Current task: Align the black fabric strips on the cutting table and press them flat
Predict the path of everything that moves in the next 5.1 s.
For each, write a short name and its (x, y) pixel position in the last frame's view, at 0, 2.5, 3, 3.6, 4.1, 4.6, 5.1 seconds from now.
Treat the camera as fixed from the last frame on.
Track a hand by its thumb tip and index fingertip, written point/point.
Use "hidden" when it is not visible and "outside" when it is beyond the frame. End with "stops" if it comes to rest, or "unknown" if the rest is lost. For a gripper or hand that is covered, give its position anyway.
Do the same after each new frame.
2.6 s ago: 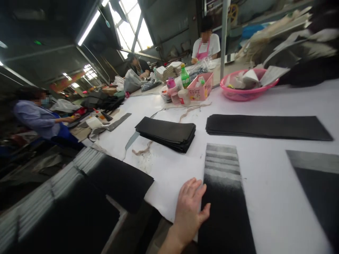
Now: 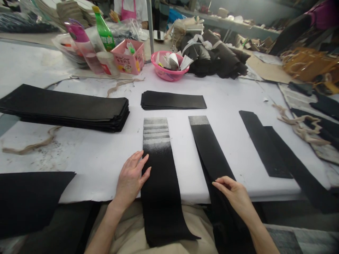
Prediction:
black fabric strip: (220, 176) hidden (186, 203) hidden (130, 198) (143, 175) (148, 169)
left hand: (150, 167)/(149, 156) (201, 197)/(205, 183) (196, 203)/(201, 188) (163, 236)/(174, 215) (139, 200)/(134, 201) (146, 146)/(144, 154) (145, 144)/(143, 151)

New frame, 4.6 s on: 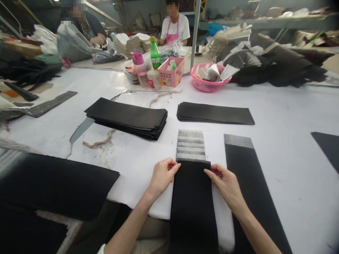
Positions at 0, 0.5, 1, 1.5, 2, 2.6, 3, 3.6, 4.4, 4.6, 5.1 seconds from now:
black fabric strip: (194, 219) (193, 212) (193, 210) (193, 210) (194, 212) (194, 213) (194, 213) (194, 213) (194, 215) (194, 216) (194, 218)
left hand: (181, 163)/(178, 170) (180, 160)/(177, 167) (179, 159)/(176, 166) (179, 159)/(176, 166) (179, 159)/(176, 167) (179, 160)/(176, 167) (179, 159)/(176, 167) (179, 160)/(176, 167) (178, 160)/(175, 166) (178, 160)/(175, 164) (186, 165)/(190, 157)
right hand: (206, 168)/(208, 173) (207, 162)/(209, 170) (206, 162)/(209, 169) (206, 161)/(209, 169) (206, 161)/(208, 168) (206, 162)/(207, 168) (206, 162)/(207, 168) (205, 161)/(207, 168) (205, 162)/(208, 168) (206, 162)/(211, 167) (195, 167)/(190, 156)

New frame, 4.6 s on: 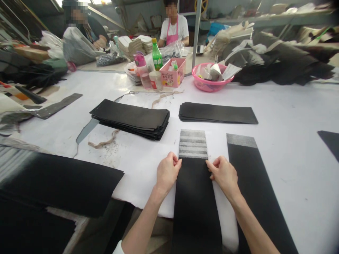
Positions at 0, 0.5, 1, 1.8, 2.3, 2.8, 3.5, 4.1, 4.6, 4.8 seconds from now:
left hand: (180, 160)/(177, 163) (188, 165)/(193, 157) (182, 164)/(187, 156) (181, 162)/(188, 158) (185, 158)/(185, 154) (185, 158)/(186, 154) (186, 159)/(186, 155) (185, 158)/(186, 153) (186, 157)/(192, 155) (185, 158)/(182, 155)
right hand: (208, 161)/(213, 167) (197, 167)/(193, 156) (198, 168)/(196, 156) (199, 158)/(199, 156) (198, 157)/(198, 155) (198, 158)/(199, 155) (198, 158)/(199, 155) (198, 157)/(197, 153) (197, 157)/(197, 157) (197, 157)/(199, 158)

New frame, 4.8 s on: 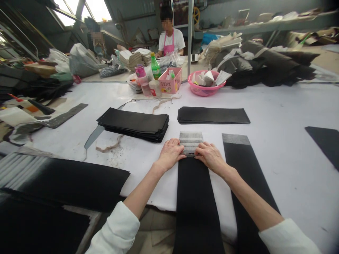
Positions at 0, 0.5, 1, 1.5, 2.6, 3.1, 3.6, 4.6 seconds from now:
left hand: (184, 156)/(182, 154) (187, 158)/(186, 155) (187, 158)/(185, 155) (187, 157)/(185, 155) (188, 157)/(190, 155) stops
right hand: (196, 155)/(197, 156) (196, 156)/(198, 156) (210, 156)/(217, 155) (193, 157)/(192, 155) (196, 157)/(193, 157) (196, 158)/(193, 156) stops

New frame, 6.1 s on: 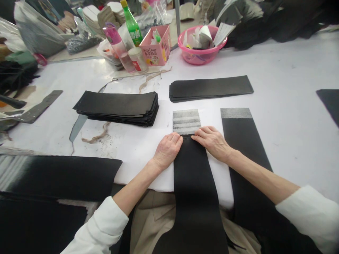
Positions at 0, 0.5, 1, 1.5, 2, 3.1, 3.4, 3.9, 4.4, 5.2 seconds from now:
left hand: (181, 143)/(182, 139) (180, 142)/(182, 139) (178, 142)/(180, 139) (177, 143)/(181, 139) (174, 144)/(179, 139) (182, 143)/(187, 137) (193, 145)/(198, 137) (188, 143)/(191, 138) (180, 146)/(183, 146) (182, 145)/(174, 138)
right hand: (196, 139)/(193, 138) (197, 139)/(194, 138) (199, 139)/(195, 138) (200, 139)/(195, 138) (203, 138)/(198, 137) (207, 141)/(201, 138) (207, 140)/(200, 137) (205, 141)/(199, 135) (208, 136)/(203, 133) (194, 138)/(195, 140)

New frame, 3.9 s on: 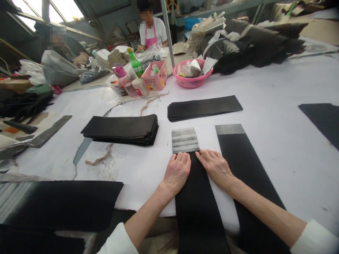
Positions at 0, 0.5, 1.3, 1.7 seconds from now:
black fabric strip: (197, 207) (197, 210) (196, 216) (196, 214)
left hand: (187, 162)/(190, 156) (180, 164)/(182, 164) (181, 164)/(173, 158) (179, 162)/(175, 163)
right hand: (203, 159)/(197, 153) (205, 154)/(200, 151) (192, 157)/(193, 158) (192, 158)/(194, 160)

